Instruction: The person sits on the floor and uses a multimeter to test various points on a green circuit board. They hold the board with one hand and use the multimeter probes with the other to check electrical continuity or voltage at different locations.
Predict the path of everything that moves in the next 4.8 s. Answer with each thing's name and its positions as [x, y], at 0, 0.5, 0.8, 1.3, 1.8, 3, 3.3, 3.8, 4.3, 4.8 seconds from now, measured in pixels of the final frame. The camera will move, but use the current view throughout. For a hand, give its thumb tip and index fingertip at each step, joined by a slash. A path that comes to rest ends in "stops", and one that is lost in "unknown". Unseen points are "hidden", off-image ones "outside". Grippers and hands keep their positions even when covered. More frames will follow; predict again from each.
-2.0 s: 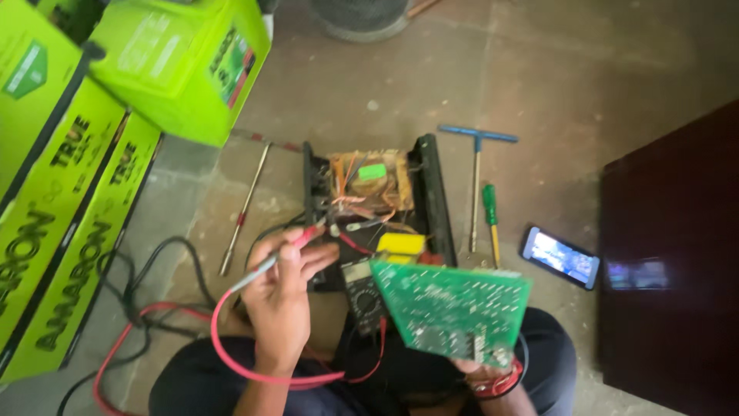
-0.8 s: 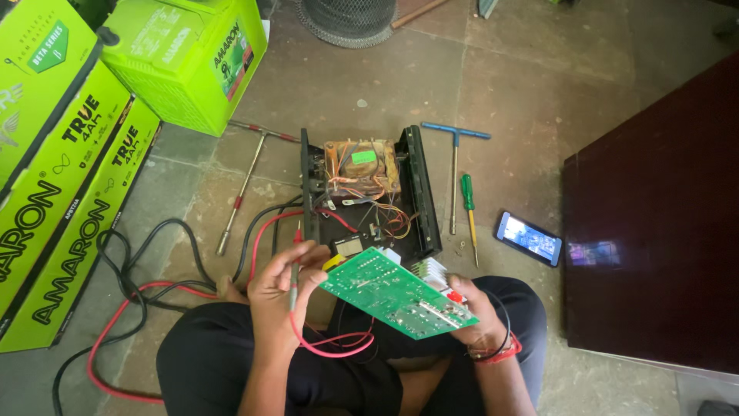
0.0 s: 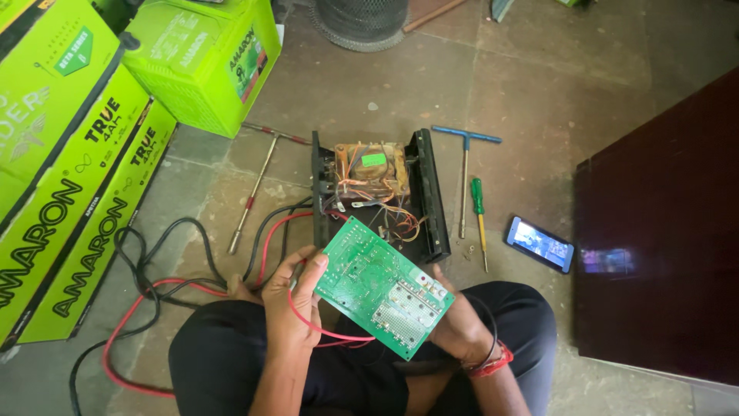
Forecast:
green circuit board: [383, 288] [392, 268] [408, 223] [397, 209] [401, 188] [405, 188] [405, 187] [405, 193] [402, 197] [413, 186]
red multimeter probe: [293, 281] [310, 285] [333, 239] [329, 225] [337, 189] [348, 174] [348, 177] [350, 178] [349, 177] [371, 153]
black multimeter probe: hidden hidden hidden [464, 224] [463, 219] [454, 232] [454, 231] [455, 242] [456, 241] [472, 232]
left hand: [322, 263]/[314, 251] [327, 258]/[324, 252] [354, 223]/[345, 217] [350, 210]/[348, 208] [356, 180]/[352, 176] [363, 167]/[358, 159] [362, 170]/[359, 164] [363, 170]/[360, 164] [364, 171]/[364, 166] [385, 149]/[381, 139]
right hand: [437, 269]/[398, 280] [460, 269]/[432, 263] [460, 219]/[447, 217] [443, 207]/[437, 207] [444, 201]/[439, 194] [436, 219]/[445, 206] [434, 220]/[442, 209] [437, 229]/[448, 217] [440, 228]/[454, 215] [453, 219]/[455, 212]

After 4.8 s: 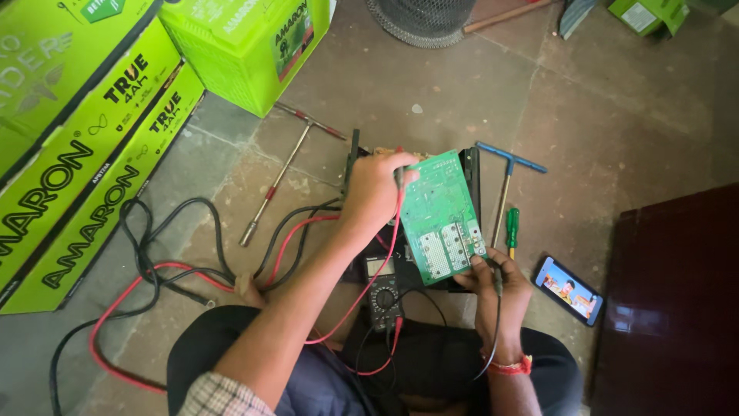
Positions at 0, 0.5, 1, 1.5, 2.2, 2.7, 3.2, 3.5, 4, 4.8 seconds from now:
red multimeter probe: [401, 174] [412, 165] [403, 167] [399, 169] [384, 165] [393, 300] [388, 302] [399, 248] [445, 224] [447, 224]
black multimeter probe: [497, 277] [496, 279] [480, 287] [470, 300] [493, 305] [470, 328] [463, 336] [531, 297] [519, 295] [504, 285]
left hand: [419, 173]/[416, 161] [430, 167]/[426, 155] [420, 171]/[419, 161] [418, 169]/[415, 158] [403, 159]/[393, 126] [418, 298]/[421, 285] [413, 300]/[417, 289] [420, 255]/[420, 248] [464, 240]/[457, 231] [461, 242]/[458, 239]
right hand: [477, 259]/[480, 250] [476, 263]/[477, 255] [469, 269]/[482, 256] [459, 281]/[476, 267] [483, 280]/[496, 259] [451, 311]/[458, 297] [442, 316]/[452, 307] [509, 282]/[513, 269] [503, 284]/[502, 273] [490, 273]/[490, 267]

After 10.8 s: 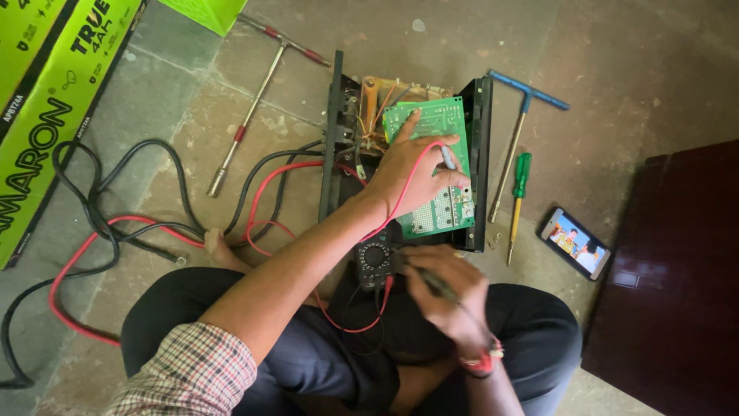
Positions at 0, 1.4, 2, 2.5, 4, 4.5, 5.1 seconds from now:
black multimeter probe: [434, 282] [399, 267] [399, 266] [400, 266] [496, 232] stops
right hand: [414, 269]/[417, 260] [386, 257]/[386, 245] [386, 257]/[388, 245] [387, 257]/[389, 246] [478, 219]/[481, 209] stops

